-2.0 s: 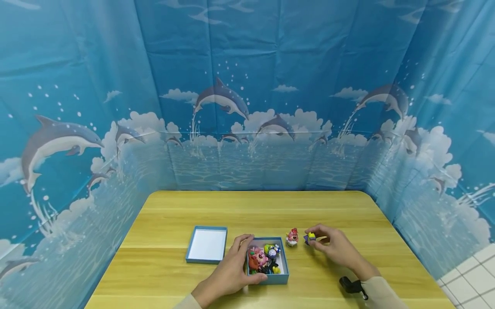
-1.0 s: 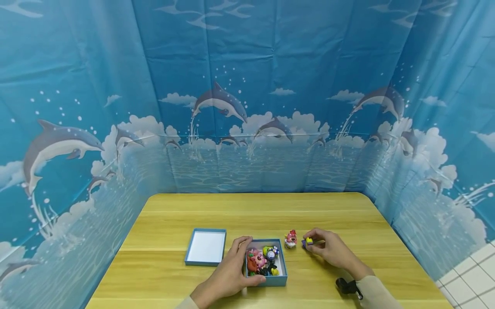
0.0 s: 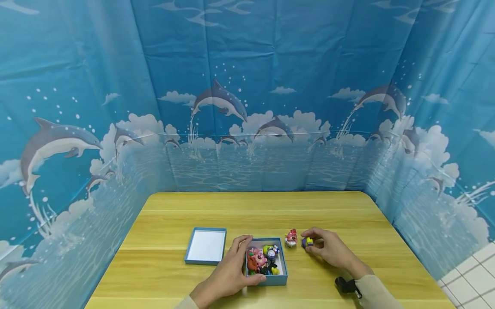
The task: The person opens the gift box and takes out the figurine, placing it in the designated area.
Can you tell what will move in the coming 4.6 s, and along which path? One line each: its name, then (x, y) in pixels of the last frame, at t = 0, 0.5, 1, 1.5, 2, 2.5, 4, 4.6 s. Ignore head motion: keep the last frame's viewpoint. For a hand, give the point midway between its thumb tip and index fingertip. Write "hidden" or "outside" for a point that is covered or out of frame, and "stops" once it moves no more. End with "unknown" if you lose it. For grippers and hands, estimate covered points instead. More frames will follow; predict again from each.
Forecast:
right hand: (310, 243) (310, 244) (312, 240) (313, 235) (304, 236) (292, 242) (264, 259) (263, 262)

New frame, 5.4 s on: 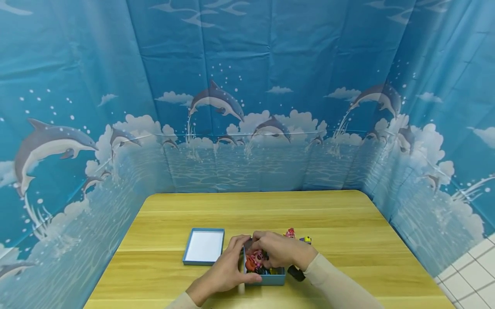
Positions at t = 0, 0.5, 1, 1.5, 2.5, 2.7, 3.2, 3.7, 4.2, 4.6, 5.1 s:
pink bear figurine on a round base: (258, 257) (258, 257) (258, 256) (257, 254) (261, 249) (262, 248) (268, 247) (272, 248) (278, 250) (283, 251) (292, 251)
right hand: (262, 260) (263, 260) (264, 260) (261, 258) (269, 249) (270, 249) (276, 248) (281, 249) (288, 251) (292, 251) (301, 251)

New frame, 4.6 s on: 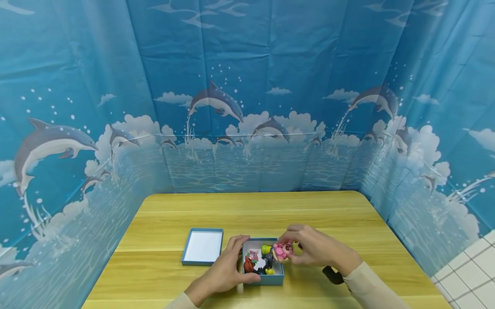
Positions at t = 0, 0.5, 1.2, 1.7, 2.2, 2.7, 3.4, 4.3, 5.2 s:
pink bear figurine on a round base: (282, 251) (291, 251) (305, 256) (317, 256) (323, 253) (322, 247) (323, 245) stops
right hand: (291, 251) (300, 251) (313, 256) (323, 256) (329, 251) (330, 245) (325, 246) (326, 241) (325, 240)

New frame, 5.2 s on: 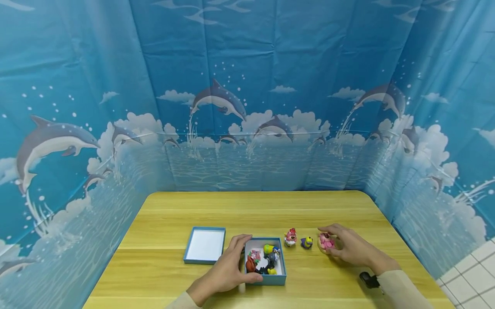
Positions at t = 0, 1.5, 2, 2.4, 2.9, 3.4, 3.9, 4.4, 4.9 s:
right hand: (328, 240) (318, 234) (310, 235) (304, 237) (297, 242) (289, 245) (277, 250) (268, 254) (261, 257)

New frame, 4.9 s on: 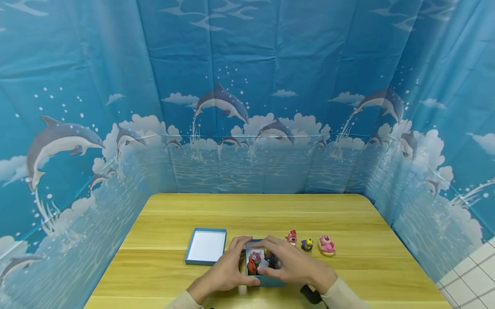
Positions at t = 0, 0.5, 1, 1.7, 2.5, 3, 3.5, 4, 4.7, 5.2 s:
red-haired figurine with green base: (252, 267) (252, 267) (252, 265) (255, 260) (280, 237) (305, 231) (325, 230) (339, 232) (344, 238) (345, 240)
right hand: (263, 258) (257, 263) (257, 265) (259, 260) (282, 237) (307, 228) (325, 226) (340, 228) (346, 235) (345, 238)

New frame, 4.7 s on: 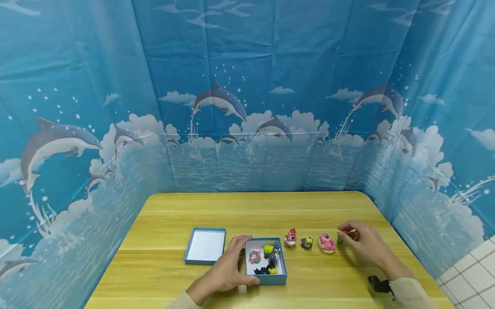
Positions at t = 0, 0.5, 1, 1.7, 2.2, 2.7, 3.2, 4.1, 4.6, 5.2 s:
right hand: (345, 232) (345, 235) (344, 237) (345, 236) (344, 236) (345, 230) (330, 231) (286, 253) (278, 259) (278, 260)

